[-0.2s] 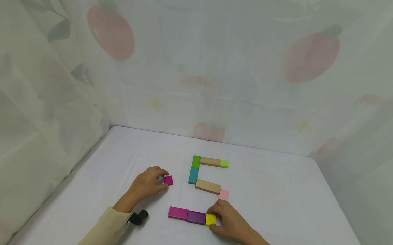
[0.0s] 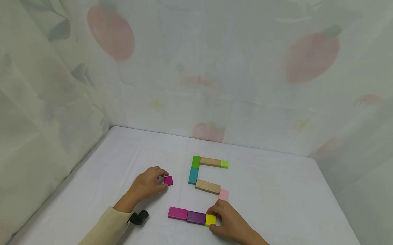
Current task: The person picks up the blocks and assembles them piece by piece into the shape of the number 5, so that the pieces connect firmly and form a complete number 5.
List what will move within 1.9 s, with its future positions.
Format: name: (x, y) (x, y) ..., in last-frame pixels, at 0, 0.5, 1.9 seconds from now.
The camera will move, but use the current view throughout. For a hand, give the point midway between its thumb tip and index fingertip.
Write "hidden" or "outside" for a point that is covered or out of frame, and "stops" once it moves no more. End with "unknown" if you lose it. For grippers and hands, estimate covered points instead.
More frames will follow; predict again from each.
small magenta square block: (168, 180) (169, 182) (175, 202)
left hand: (162, 183) (163, 185) (169, 201)

